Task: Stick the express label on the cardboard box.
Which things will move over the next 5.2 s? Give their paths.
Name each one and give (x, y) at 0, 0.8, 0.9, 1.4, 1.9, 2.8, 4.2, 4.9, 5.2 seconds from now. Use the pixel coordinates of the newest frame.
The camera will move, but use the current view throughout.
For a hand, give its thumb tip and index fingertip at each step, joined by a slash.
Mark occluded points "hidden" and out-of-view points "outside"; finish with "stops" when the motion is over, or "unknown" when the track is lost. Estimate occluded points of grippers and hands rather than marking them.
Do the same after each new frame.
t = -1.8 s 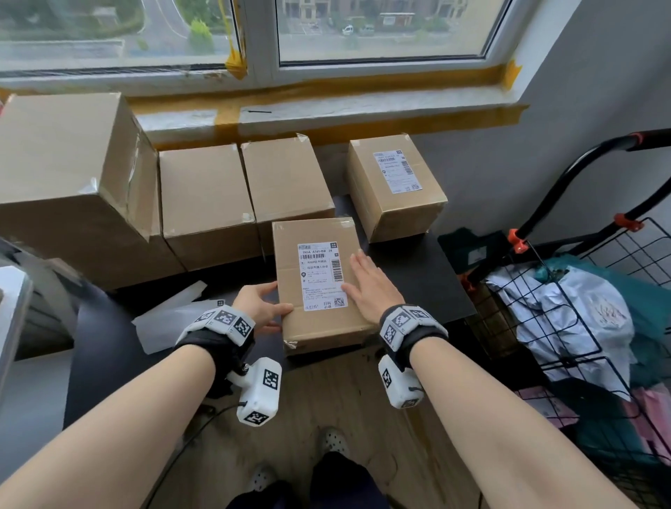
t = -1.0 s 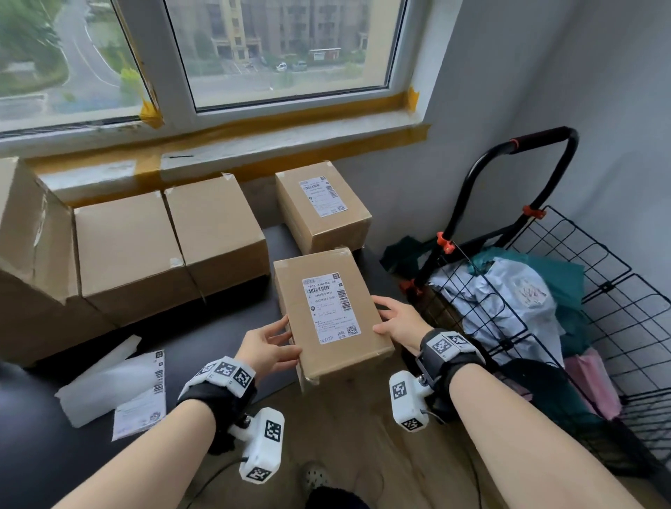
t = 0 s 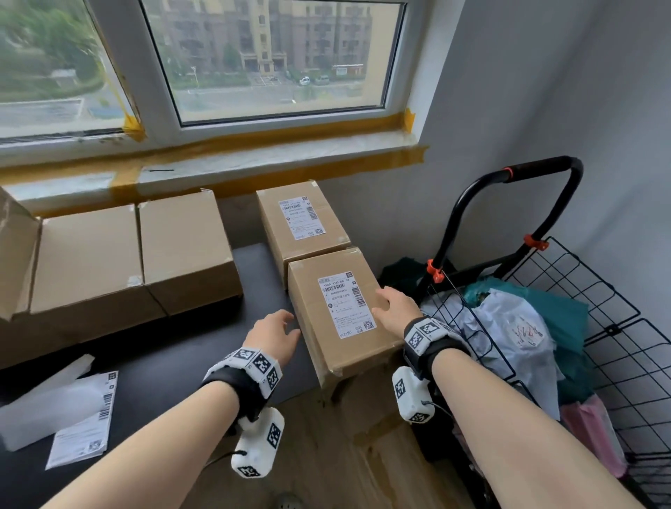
cardboard box with label: (341, 313) (361, 304) stops
express label: (84, 428) (84, 428) (84, 428) (78, 433) (95, 431) (95, 431) outside (62, 373) (95, 363)
white label backing paper: hidden hidden hidden hidden hidden hidden hidden (54, 395) (69, 401)
left hand: (298, 325)/(292, 311) (39, 401)/(56, 388) (6, 429)/(28, 411) (28, 484)/(48, 437) outside/(66, 473) (57, 496)/(51, 484) outside outside outside
right hand: (373, 307)/(376, 289) (136, 356)/(141, 347) (110, 381)/(118, 372) (79, 459)/(83, 430) (92, 472)/(88, 443) (102, 473)/(97, 465) outside (93, 362)/(76, 375) (130, 346)/(117, 355)

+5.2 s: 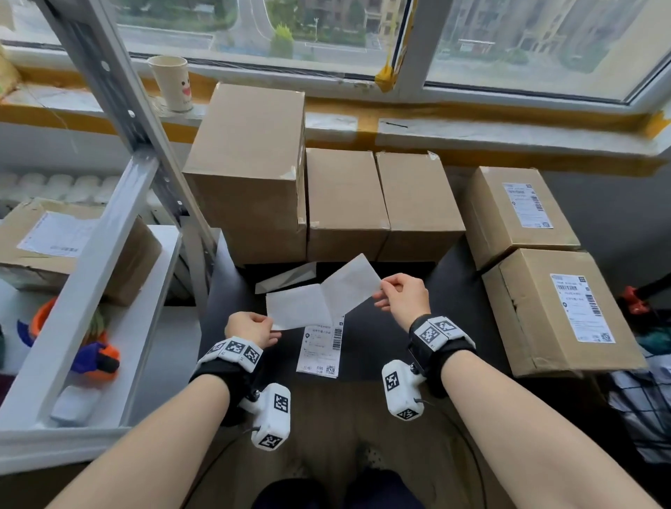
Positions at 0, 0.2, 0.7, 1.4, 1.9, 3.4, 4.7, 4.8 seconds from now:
express label: (350, 285) (357, 279) (348, 267) (364, 263) (406, 217) (416, 192) stops
white label backing paper: (298, 306) (299, 309) (325, 325) stops
left hand: (268, 320)/(273, 323) (267, 324)/(270, 328) (283, 314)/(283, 325) (347, 265)/(341, 268) (389, 229)/(384, 232) (407, 205)/(397, 196) (410, 227)/(400, 195) (411, 225)/(396, 191)
right hand: (386, 282)/(379, 286) (397, 278)/(389, 281) (376, 279)/(370, 280) (391, 280)/(390, 275) (428, 231)/(431, 234) (431, 196)/(433, 203) (430, 224)/(427, 207) (420, 221)/(415, 206)

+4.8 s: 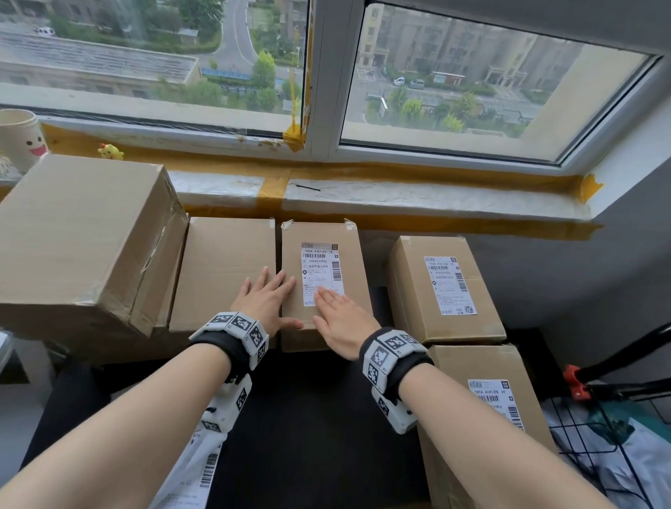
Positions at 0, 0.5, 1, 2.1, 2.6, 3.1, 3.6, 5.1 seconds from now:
cardboard box with torn tape corners: (324, 281) (324, 281) (324, 281) (349, 285) (368, 283) (371, 286) stops
express label: (322, 274) (322, 274) (322, 274) (350, 278) (369, 276) stops
express label: (196, 480) (196, 480) (196, 480) (196, 480) (196, 480) (196, 480) (196, 480) (201, 466)
left hand: (306, 319)/(295, 272) (304, 318)/(299, 273) (303, 320)/(300, 276) (340, 333)/(339, 289) (357, 325)/(353, 286) (313, 313)/(314, 286) (189, 395)/(204, 378) (133, 495)/(164, 467)
right hand: (315, 316)/(316, 291) (301, 266)/(303, 248) (332, 276)/(333, 257) (360, 325)/(376, 294) (381, 327)/(395, 292) (373, 323)/(384, 301) (260, 397)/(267, 376) outside/(200, 505)

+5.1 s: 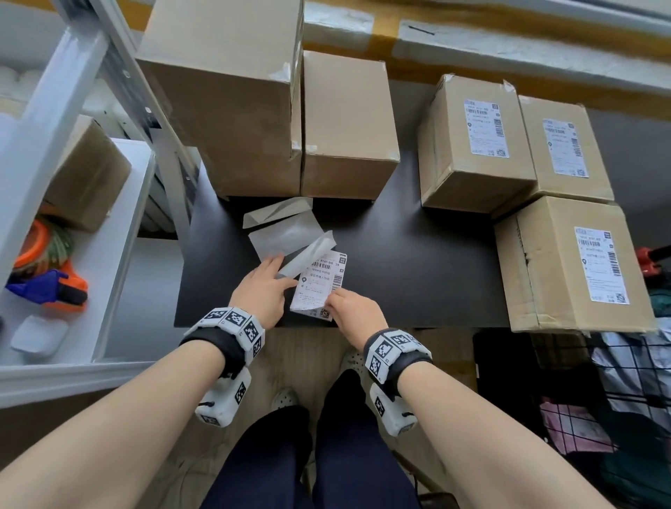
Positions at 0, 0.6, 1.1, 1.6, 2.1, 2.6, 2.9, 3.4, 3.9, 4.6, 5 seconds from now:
express label: (319, 284) (318, 278) (347, 194) (338, 193) (339, 198) (337, 197) (331, 197) (319, 216) (344, 224) (341, 209) (329, 197)
white label backing paper: hidden hidden hidden hidden hidden hidden hidden (314, 240) (283, 236) (283, 258) (315, 267)
left hand: (283, 286)/(300, 273) (294, 259)/(299, 257) (345, 204)/(355, 201) (346, 190)/(349, 197) (345, 187)/(353, 198) (346, 193)/(347, 199) (342, 195)/(341, 200) (320, 221)/(319, 210) (253, 245)/(258, 246) (248, 246)/(247, 250) (301, 189)/(308, 208)
right hand: (331, 305)/(330, 304) (341, 258)/(341, 261) (342, 215)/(349, 209) (335, 209)/(341, 197) (343, 203)/(345, 195) (343, 200)/(342, 191) (337, 200)/(335, 195) (337, 210)/(333, 213) (380, 214)/(375, 218) (369, 195)/(365, 199) (360, 198)/(358, 201)

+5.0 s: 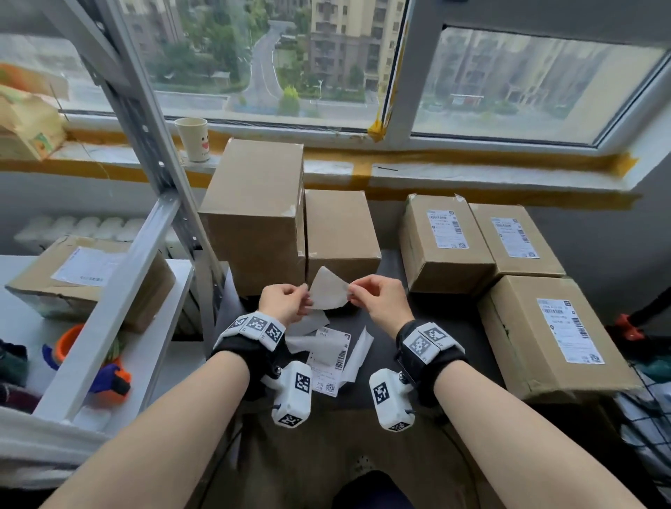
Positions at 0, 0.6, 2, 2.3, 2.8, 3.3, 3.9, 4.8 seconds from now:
small cardboard box: (341, 233) (341, 233) (341, 233) (341, 233) (341, 233) (343, 231) (364, 227) (363, 227)
express label: (328, 289) (358, 278) (344, 215) (343, 218) (343, 220) (346, 219) (366, 217) (364, 217)
left hand: (305, 284)/(311, 298) (336, 288)/(335, 289) (326, 233)/(325, 232) (325, 236)/(320, 233) (327, 236)/(320, 232) (335, 243)/(331, 235) (356, 254)/(344, 230) (357, 252)/(347, 228)
right hand: (350, 287)/(348, 289) (369, 309)/(369, 298) (350, 227)/(357, 228) (351, 229)/(357, 226) (352, 229)/(358, 226) (354, 250)/(348, 230) (363, 252)/(354, 236) (349, 215)/(346, 206)

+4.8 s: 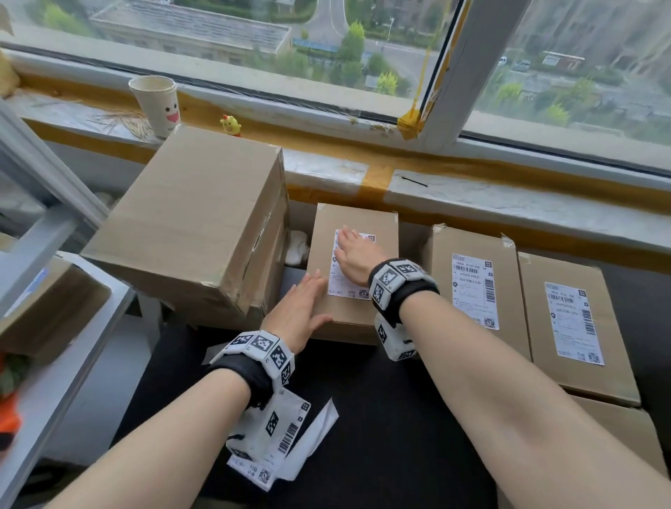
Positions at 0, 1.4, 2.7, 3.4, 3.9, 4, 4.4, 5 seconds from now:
small cardboard box: (352, 271) (352, 271) (360, 262) (516, 277) (518, 279) stops
express label: (350, 268) (350, 268) (365, 248) (532, 248) (539, 260) stops
left hand: (332, 311)/(329, 271) (334, 313)/(336, 281) (317, 298)/(309, 274) (484, 295)/(474, 269) (481, 295)/(476, 268) (465, 287)/(466, 264) (286, 267)/(300, 249) (88, 260)/(101, 236)
right hand: (339, 249)/(342, 231) (365, 281)/(369, 258) (387, 313)/(413, 286) (588, 319)/(588, 292) (598, 319)/(603, 291) (595, 310)/(601, 286) (394, 286)/(402, 279) (202, 264)/(239, 243)

